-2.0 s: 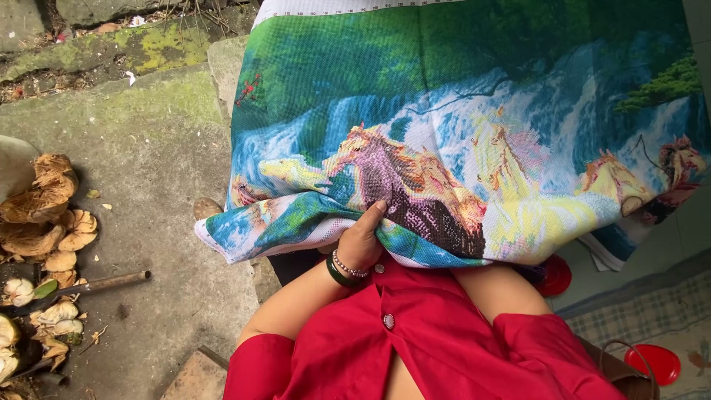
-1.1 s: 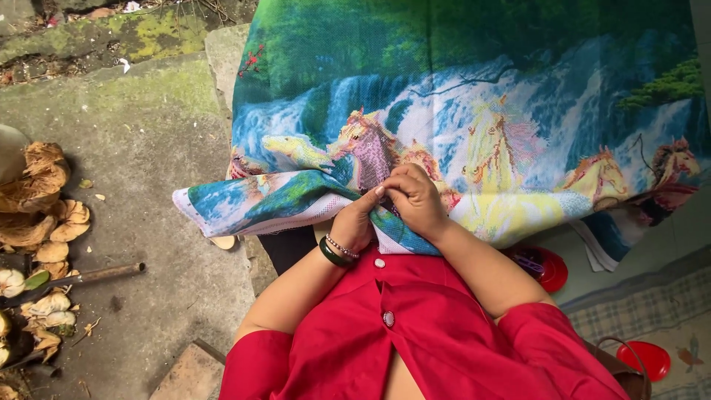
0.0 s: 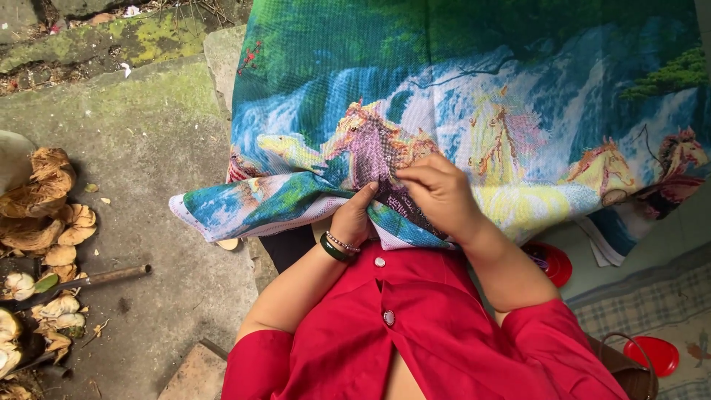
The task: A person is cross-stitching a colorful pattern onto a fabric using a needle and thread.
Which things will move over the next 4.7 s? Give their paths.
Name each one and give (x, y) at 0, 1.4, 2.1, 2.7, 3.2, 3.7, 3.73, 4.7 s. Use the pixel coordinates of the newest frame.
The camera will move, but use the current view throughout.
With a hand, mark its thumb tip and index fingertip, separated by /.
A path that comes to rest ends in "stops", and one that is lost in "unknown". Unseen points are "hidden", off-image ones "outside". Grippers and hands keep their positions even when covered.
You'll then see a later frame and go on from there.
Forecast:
needle with dark thread: (396, 178) (386, 177) (385, 177) (385, 180) (384, 180) (378, 178) (375, 179) (389, 190)
right hand: (411, 183)/(403, 174) (391, 179)/(392, 177) (390, 178)/(390, 175) (389, 180)/(389, 179) (389, 180)/(388, 181) (389, 180)/(380, 173) (387, 182)/(379, 177) (398, 190)/(396, 185)

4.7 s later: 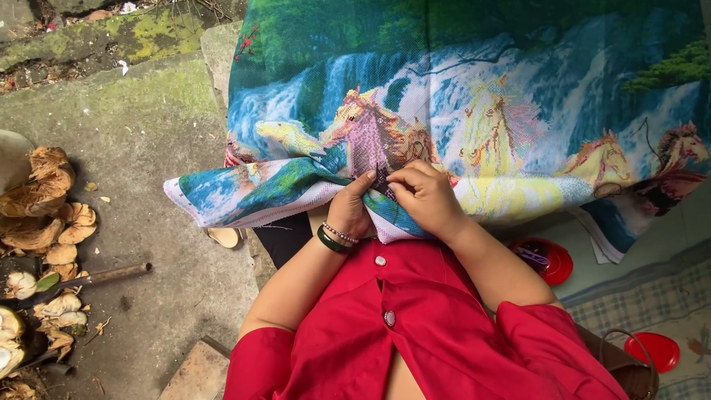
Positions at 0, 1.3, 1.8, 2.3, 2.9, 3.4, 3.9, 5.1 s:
needle with dark thread: (387, 182) (385, 175) (382, 175) (373, 169) (511, 199) (383, 171) stops
right hand: (396, 181)/(393, 176) (389, 175)/(389, 174) (388, 171)/(391, 170) (383, 166)/(380, 162) (577, 205)/(582, 196) (390, 172)/(388, 166) (390, 172)/(389, 167) (385, 171)/(387, 161)

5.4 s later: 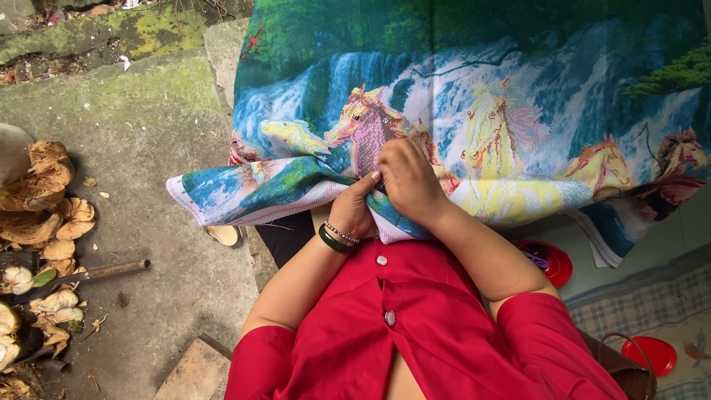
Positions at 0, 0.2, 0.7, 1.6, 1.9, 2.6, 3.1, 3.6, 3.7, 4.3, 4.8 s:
needle with dark thread: (379, 168) (417, 159) (459, 144) (388, 172) (387, 172) (387, 174) (385, 174) (383, 173) (386, 175) (390, 162) (494, 184)
right hand: (386, 161)/(382, 159) (451, 124)/(451, 121) (488, 125)/(488, 125) (393, 174)/(392, 168) (393, 175)/(392, 169) (390, 176)/(392, 171) (389, 176)/(391, 172) (388, 173)/(392, 168) (391, 174)/(395, 167) (407, 150)/(404, 147) (537, 173)/(546, 173)

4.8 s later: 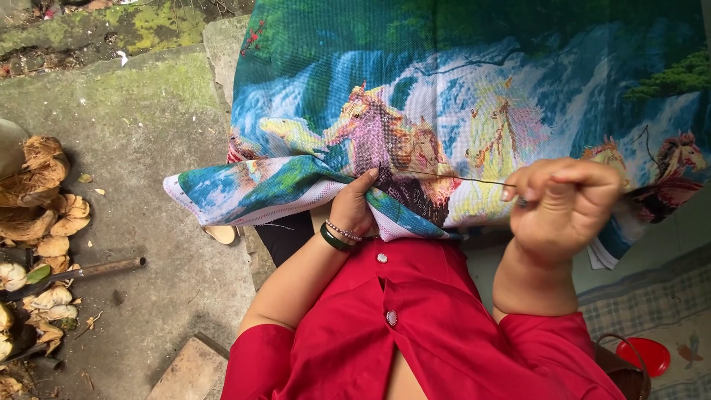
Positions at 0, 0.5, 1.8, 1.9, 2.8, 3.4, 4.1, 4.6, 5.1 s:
needle with dark thread: (498, 183) (387, 171) (385, 168) (384, 169) (483, 134) (388, 168) stops
right hand: (542, 173)/(550, 173) (392, 173)/(392, 167) (390, 168)/(389, 165) (390, 168)/(389, 165) (539, 115)/(536, 122) (392, 169)/(391, 164) (389, 165)/(390, 163) (388, 166)/(388, 164) (393, 161)/(393, 152)

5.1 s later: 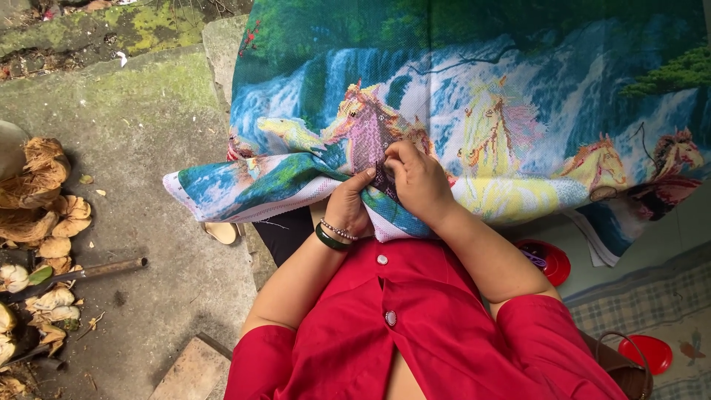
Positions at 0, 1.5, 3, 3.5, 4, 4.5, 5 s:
needle with dark thread: (384, 163) (506, 101) (380, 170) (379, 170) (378, 172) (379, 171) (378, 153)
right hand: (391, 160)/(390, 151) (559, 70)/(557, 76) (384, 169)/(387, 167) (382, 171)/(386, 168) (383, 169)/(390, 167) (383, 168)/(385, 163) (394, 143)/(391, 141)

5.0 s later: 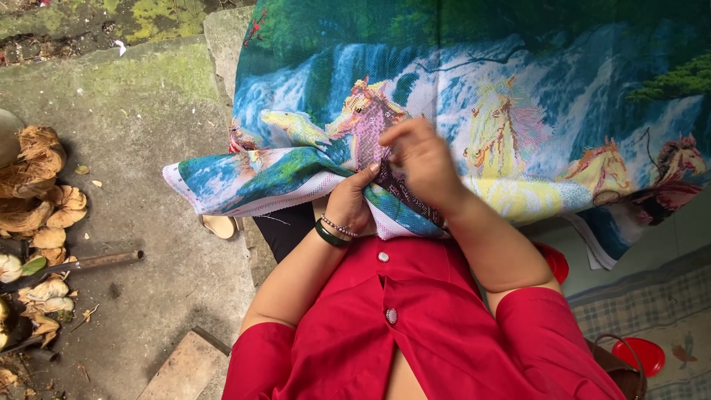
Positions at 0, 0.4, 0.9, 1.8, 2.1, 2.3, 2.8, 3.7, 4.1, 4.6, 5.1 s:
needle with dark thread: (383, 148) (502, 96) (385, 172) (381, 171) (378, 172) (378, 171) (380, 171) stops
right hand: (400, 137)/(397, 135) (561, 73)/(558, 81) (388, 173)/(388, 172) (384, 172)/(386, 173) (379, 175)/(383, 175) (380, 176)/(385, 175) stops

